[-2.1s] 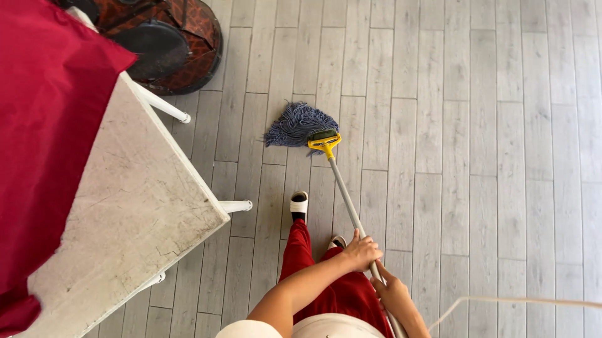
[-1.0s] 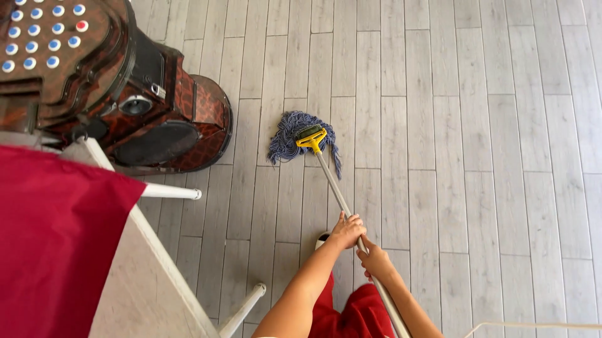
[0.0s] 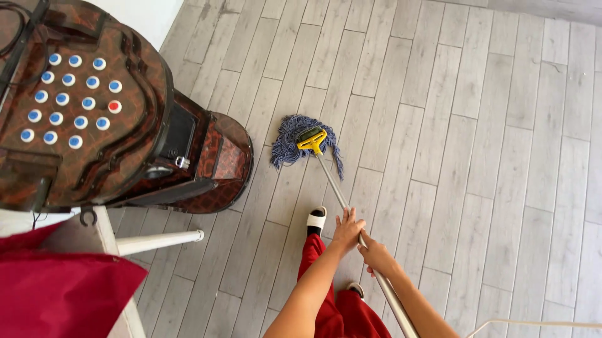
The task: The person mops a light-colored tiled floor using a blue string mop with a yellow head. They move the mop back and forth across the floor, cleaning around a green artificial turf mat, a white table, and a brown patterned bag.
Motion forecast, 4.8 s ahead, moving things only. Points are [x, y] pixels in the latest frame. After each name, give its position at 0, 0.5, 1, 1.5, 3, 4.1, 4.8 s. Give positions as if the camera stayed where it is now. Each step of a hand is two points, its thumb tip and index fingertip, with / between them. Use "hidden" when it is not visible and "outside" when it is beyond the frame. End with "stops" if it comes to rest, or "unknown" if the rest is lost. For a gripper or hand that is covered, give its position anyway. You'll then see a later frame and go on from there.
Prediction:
blue string mop with yellow head and metal handle: [313, 143] [294, 85] [341, 147] [363, 166] [257, 15] outside outside
left hand: [361, 230]/[364, 226] [342, 160]/[343, 159] [400, 258]/[400, 252] [412, 267]/[413, 257] [323, 60]/[324, 60] outside outside
right hand: [360, 247]/[362, 233] [339, 166]/[341, 157] [412, 273]/[411, 252] [425, 279]/[424, 261] [324, 47]/[323, 44] outside outside

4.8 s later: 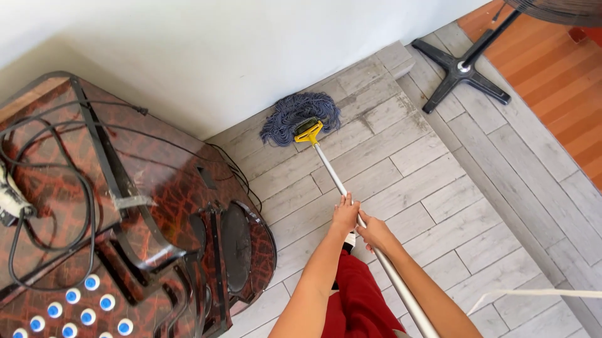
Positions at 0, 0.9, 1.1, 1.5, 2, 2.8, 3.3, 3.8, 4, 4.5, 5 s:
blue string mop with yellow head and metal handle: [309, 134] [372, 262] [413, 315] outside [434, 264] [413, 105] [432, 154] [492, 291] outside outside outside
left hand: [354, 218]/[359, 206] outside outside outside outside [421, 194]/[429, 190] [432, 253]/[438, 249] outside outside outside outside
right hand: [357, 230]/[359, 213] outside outside outside outside [437, 200]/[437, 192] [450, 270]/[450, 257] outside outside outside outside

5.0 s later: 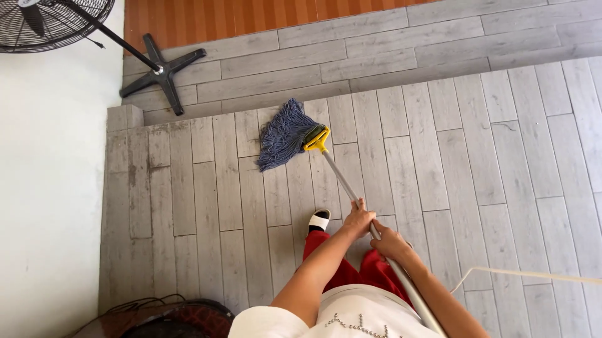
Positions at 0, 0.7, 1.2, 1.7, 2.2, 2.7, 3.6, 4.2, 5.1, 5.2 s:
blue string mop with yellow head and metal handle: [318, 142] [407, 175] [376, 104] [405, 113] [476, 204] [454, 194] [399, 136] [594, 205] outside outside
left hand: [369, 223]/[373, 220] [463, 272]/[463, 269] [430, 175]/[430, 172] [481, 183]/[477, 185] outside/[599, 286] [574, 258]/[573, 259] [476, 201]/[469, 189] outside outside [599, 198]/[600, 196]
right hand: [371, 241]/[374, 222] [489, 298]/[478, 270] [443, 191]/[436, 175] [505, 207]/[488, 190] outside outside/[599, 257] [514, 221]/[495, 204] outside outside outside

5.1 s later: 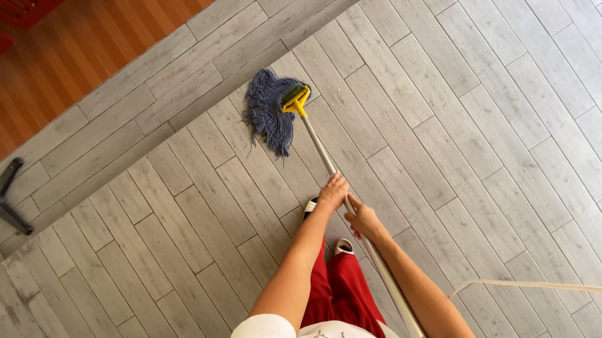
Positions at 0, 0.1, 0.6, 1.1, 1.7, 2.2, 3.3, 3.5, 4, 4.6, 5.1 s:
blue string mop with yellow head and metal handle: [297, 102] [292, 90] [308, 136] [327, 213] [294, 137] [278, 95] [416, 200] [418, 185] [399, 95] outside [409, 17]
left hand: [346, 190]/[347, 186] [338, 175]/[340, 171] [359, 237]/[360, 231] [382, 323]/[382, 319] [344, 233]/[345, 230] [326, 180]/[328, 179] [451, 310]/[456, 307] [450, 289]/[452, 288] [429, 193]/[430, 192] [410, 88]/[410, 90] [461, 126]/[453, 123]
right hand: [346, 215]/[347, 196] [340, 197]/[343, 182] [364, 265]/[366, 267] outside [342, 251]/[349, 258] [328, 195]/[332, 206] outside [476, 319]/[478, 332] [445, 208]/[443, 219] [421, 96]/[420, 109] [484, 128]/[484, 140]

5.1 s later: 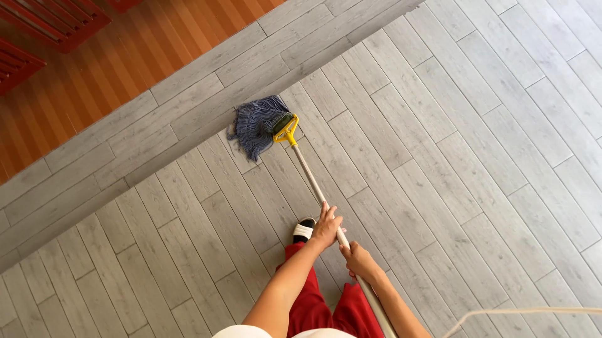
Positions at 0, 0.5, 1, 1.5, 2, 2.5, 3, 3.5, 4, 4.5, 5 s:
blue string mop with yellow head and metal handle: [287, 132] [399, 227] [426, 227] [407, 144] [376, 55] [396, 75] [514, 147] [542, 179] [549, 108] [550, 14] outside
left hand: [345, 228]/[338, 224] outside/[448, 337] [451, 337]/[458, 336] [435, 248]/[440, 243] [403, 149]/[406, 150] [434, 185]/[439, 184] [542, 282]/[540, 282] [551, 305]/[547, 301] [550, 221]/[551, 222] [546, 120]/[550, 126] [557, 72]/[562, 74]
right hand: [342, 245]/[345, 255] outside outside [456, 264]/[456, 275] [415, 154]/[416, 166] [460, 193]/[467, 204] [578, 304]/[579, 320] outside [595, 226]/outside [592, 106]/[591, 120] [593, 55]/[584, 72]

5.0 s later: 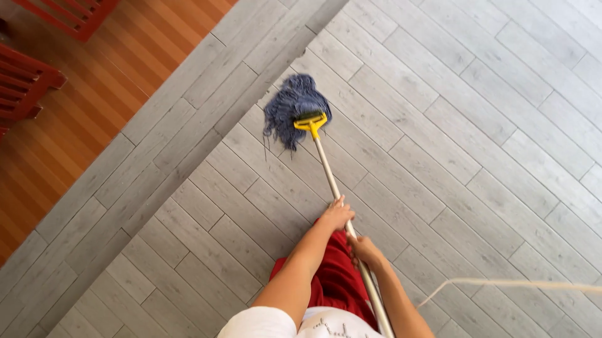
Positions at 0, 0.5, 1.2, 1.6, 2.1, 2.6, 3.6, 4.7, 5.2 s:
blue string mop with yellow head and metal handle: [311, 124] [315, 79] [350, 100] [399, 180] [400, 184] [369, 152] [334, 111] [436, 152] [408, 72]
left hand: [346, 221]/[353, 220] [356, 173]/[359, 173] [410, 181]/[410, 177] [475, 264]/[469, 256] [470, 260]/[472, 252] [442, 223]/[440, 215] [403, 180]/[403, 178] [477, 240]/[482, 235] [451, 155]/[453, 156]
right hand: [347, 236]/[347, 247] [360, 178]/[361, 193] [429, 191]/[427, 203] [517, 279]/[519, 298] [493, 268]/[501, 285] [457, 232]/[470, 245] [414, 190]/[421, 204] [497, 255]/[499, 271] [467, 165]/[467, 179]

